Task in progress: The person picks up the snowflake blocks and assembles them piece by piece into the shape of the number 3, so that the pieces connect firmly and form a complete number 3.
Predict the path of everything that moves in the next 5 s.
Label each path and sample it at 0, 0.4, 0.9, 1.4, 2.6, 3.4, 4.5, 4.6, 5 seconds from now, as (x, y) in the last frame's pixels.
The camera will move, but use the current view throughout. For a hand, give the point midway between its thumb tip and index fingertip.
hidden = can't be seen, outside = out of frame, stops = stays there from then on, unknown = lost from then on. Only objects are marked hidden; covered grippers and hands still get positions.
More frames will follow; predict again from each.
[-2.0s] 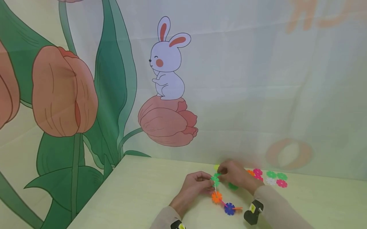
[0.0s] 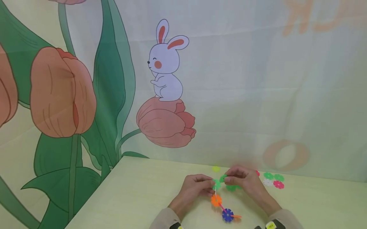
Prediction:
green snowflake block: (222, 178) (222, 180) (221, 181) (220, 182) (220, 185) (219, 183) stops

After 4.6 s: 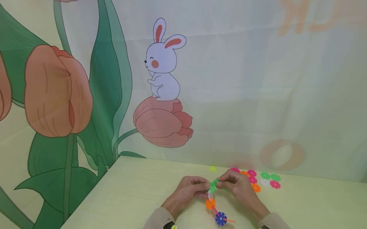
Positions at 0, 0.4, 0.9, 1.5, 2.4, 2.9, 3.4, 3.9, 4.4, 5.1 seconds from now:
multicolored snowflake block chain: (210, 204) (213, 202) (218, 202) (217, 201) (218, 204) stops
yellow snowflake block: (213, 169) (213, 169) (213, 169) (213, 169) (212, 169) (213, 174) (215, 177) (223, 170) (220, 173) (220, 175)
right hand: (215, 178) (214, 175) (211, 173) (211, 167) (210, 165) (211, 170) (214, 169) (221, 163) (219, 166) (218, 168)

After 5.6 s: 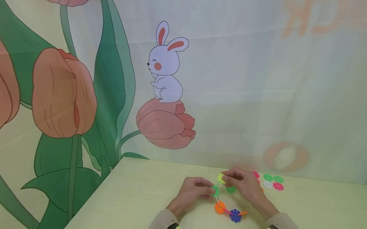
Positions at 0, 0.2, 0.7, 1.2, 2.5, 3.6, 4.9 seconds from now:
green snowflake block: (218, 184) (218, 184) (217, 186) (218, 187) (219, 189) (215, 193) (215, 193)
yellow snowflake block: (221, 178) (221, 178) (220, 179) (219, 180) (221, 183) (215, 185) (215, 185)
green snowflake block: (231, 189) (231, 189) (231, 189) (231, 189) (231, 189) (231, 189) (225, 176)

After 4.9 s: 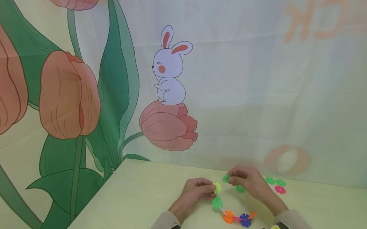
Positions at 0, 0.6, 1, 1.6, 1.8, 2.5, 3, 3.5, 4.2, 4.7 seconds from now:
green snowflake block: (227, 179) (223, 181) (223, 183) stops
green snowflake block: (240, 189) (240, 189) (240, 189) (240, 189) (240, 189) (240, 189) (240, 189) (240, 188) (240, 187) (234, 178)
right hand: (224, 173) (222, 175) (222, 176) (221, 178) (220, 179) (218, 177) (223, 172) (235, 180) (236, 182) (232, 171)

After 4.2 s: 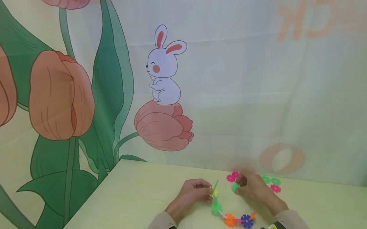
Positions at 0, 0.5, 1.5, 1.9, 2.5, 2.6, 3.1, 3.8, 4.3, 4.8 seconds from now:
green snowflake block: (216, 200) (218, 200) (218, 200) (218, 201) (218, 201) (217, 201) (217, 206) stops
yellow snowflake block: (214, 193) (216, 192) (217, 191) (216, 193) (216, 192) (216, 192) (213, 197) stops
green snowflake block: (216, 184) (218, 185) (220, 183) (218, 186) (218, 186) (218, 185) (215, 190) stops
green snowflake block: (236, 186) (230, 178) (224, 176) (222, 179) (221, 179) (221, 178) (218, 182) stops
right hand: (232, 182) (227, 170) (222, 169) (219, 171) (218, 171) (218, 171) (217, 174) (237, 172) (239, 180) (239, 178)

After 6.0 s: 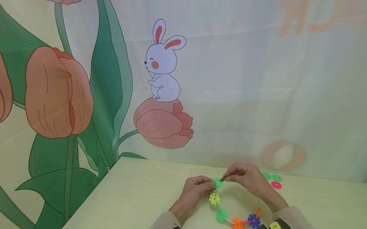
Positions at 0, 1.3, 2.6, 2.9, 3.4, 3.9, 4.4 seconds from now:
pink snowflake block: hidden hidden (231, 179) (231, 170) (226, 173) (225, 176) (224, 178)
right hand: (222, 173) (219, 174) (228, 172) (227, 165) (224, 166) (223, 169) (223, 172)

